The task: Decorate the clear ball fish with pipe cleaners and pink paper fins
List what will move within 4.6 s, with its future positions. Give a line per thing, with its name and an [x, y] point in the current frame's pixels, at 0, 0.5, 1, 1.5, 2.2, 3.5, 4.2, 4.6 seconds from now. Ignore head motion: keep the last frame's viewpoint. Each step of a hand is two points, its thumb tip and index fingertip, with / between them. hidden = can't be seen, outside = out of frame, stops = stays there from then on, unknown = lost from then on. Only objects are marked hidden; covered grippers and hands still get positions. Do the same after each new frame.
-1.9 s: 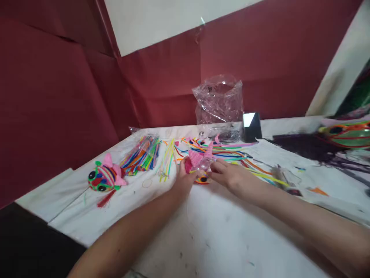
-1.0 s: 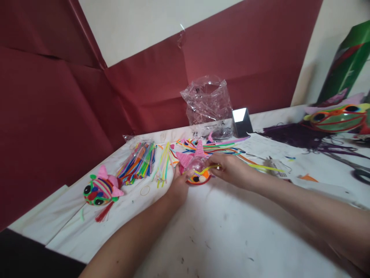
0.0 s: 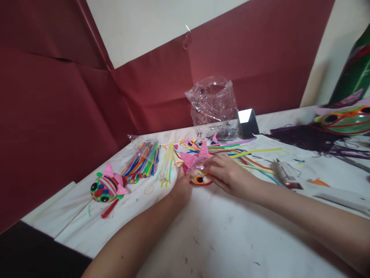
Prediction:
long yellow pipe cleaner: [238, 155] [245, 163] [247, 165] [246, 164] [247, 168] [248, 167] stops
left hand: [198, 170]/[193, 159] [201, 172]/[192, 159] [206, 177]/[192, 159] [206, 178]/[190, 159] [206, 180]/[188, 158] [205, 177]/[188, 157] [202, 171]/[195, 160] [202, 172]/[194, 160]
right hand: [209, 175]/[204, 176] [211, 174]/[208, 180] [209, 175]/[209, 181] [210, 174]/[209, 181] [216, 173]/[212, 180] [210, 172]/[209, 176] [212, 170]/[209, 175] [216, 170]/[211, 177]

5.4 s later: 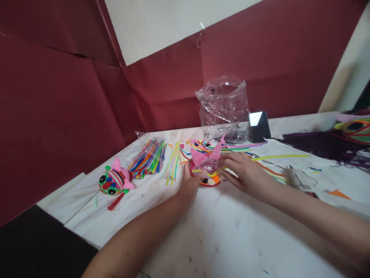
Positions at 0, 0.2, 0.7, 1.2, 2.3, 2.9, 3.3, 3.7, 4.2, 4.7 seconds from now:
long yellow pipe cleaner: [254, 159] [250, 162] [248, 158] [244, 151] [251, 169] [253, 145] [251, 147] [250, 147] [253, 147] [259, 153]
left hand: [206, 171]/[195, 159] [200, 167]/[193, 161] [198, 165]/[193, 161] [204, 169]/[192, 158] [208, 174]/[196, 159] [207, 172]/[199, 159] unknown
right hand: [221, 169]/[218, 169] [226, 168]/[226, 174] [215, 171]/[215, 167] [220, 171]/[220, 172] [227, 173]/[218, 179] [227, 163]/[220, 166] [235, 166]/[223, 173] [234, 168]/[223, 175] [232, 166]/[224, 173] [226, 170]/[220, 175]

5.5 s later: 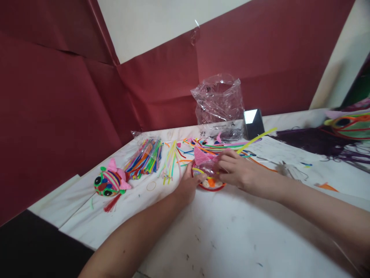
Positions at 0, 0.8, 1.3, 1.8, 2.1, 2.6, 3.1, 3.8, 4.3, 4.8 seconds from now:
clear ball fish with pink fins: [208, 170] [208, 169] [208, 168] [207, 167] [203, 164] [202, 164] [202, 165] [203, 166] stops
long yellow pipe cleaner: [240, 150] [250, 148] [247, 150] [244, 152] [241, 163] [217, 137] [231, 140] [231, 143] [232, 148] [245, 157]
right hand: [223, 175]/[219, 184] [226, 165]/[213, 170] [221, 164]/[218, 168] [222, 166]/[215, 169] [227, 159]/[226, 164] [212, 164]/[212, 163] [212, 169]/[209, 166] [215, 167]/[216, 169] [218, 166]/[219, 170] [218, 172]/[215, 175]

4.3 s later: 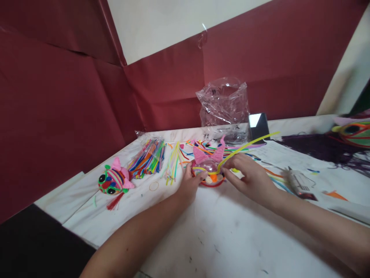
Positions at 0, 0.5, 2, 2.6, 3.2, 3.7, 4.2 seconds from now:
long yellow pipe cleaner: [237, 151] [250, 161] [240, 180] [235, 175] [234, 176] [238, 175] [239, 175]
left hand: [207, 172]/[199, 161] [208, 173]/[199, 161] [209, 176]/[201, 161] [210, 175]/[202, 162] [213, 177]/[202, 161] [215, 182]/[200, 158] [216, 182]/[203, 159]
right hand: [223, 169]/[223, 173] [222, 174]/[219, 177] [220, 175]/[210, 183] [220, 172]/[213, 179] [219, 176]/[213, 180] [223, 177]/[213, 181] [227, 176]/[219, 182]

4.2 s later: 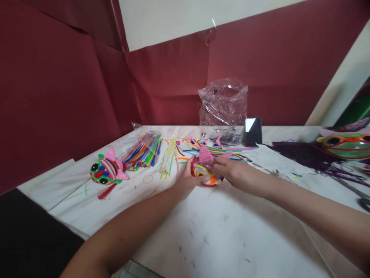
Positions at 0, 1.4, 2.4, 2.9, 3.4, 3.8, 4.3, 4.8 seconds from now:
clear ball fish with pink fins: [207, 168] [206, 166] [205, 168] [207, 169] [209, 169] [213, 167] [213, 162] [214, 158]
long yellow pipe cleaner: [232, 173] [238, 168] [242, 165] [241, 165] [240, 167] [243, 170] [228, 200] [246, 184]
left hand: [211, 178]/[199, 156] [202, 169]/[196, 158] [207, 180]/[195, 155] [209, 182]/[200, 157] [210, 184]/[201, 158] [212, 185]/[204, 158] [208, 177]/[195, 156] [209, 172]/[198, 156]
right hand: [221, 173]/[214, 179] [219, 168]/[210, 169] [216, 175]/[216, 179] [217, 182]/[202, 175] [218, 181]/[205, 177] [217, 179]/[205, 176] [232, 161]/[228, 152] [220, 166]/[214, 152]

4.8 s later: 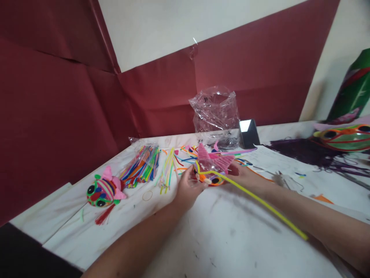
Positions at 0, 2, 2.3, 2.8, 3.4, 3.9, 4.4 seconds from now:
clear ball fish with pink fins: [212, 168] [221, 188] [218, 182] [213, 181] [205, 178] [202, 179] [201, 182]
long yellow pipe cleaner: [249, 192] [261, 193] [255, 200] [256, 199] [248, 196] [241, 207] [241, 214]
left hand: [209, 183]/[197, 166] [202, 179]/[197, 180] [216, 196]/[203, 169] [219, 201]/[194, 165] [209, 187]/[194, 164] [205, 186]/[193, 164] [207, 198]/[199, 168]
right hand: [219, 175]/[211, 161] [225, 186]/[218, 179] [224, 186]/[216, 181] [224, 192]/[220, 190] [221, 189]/[218, 190] [222, 194]/[209, 176] [219, 181]/[215, 182]

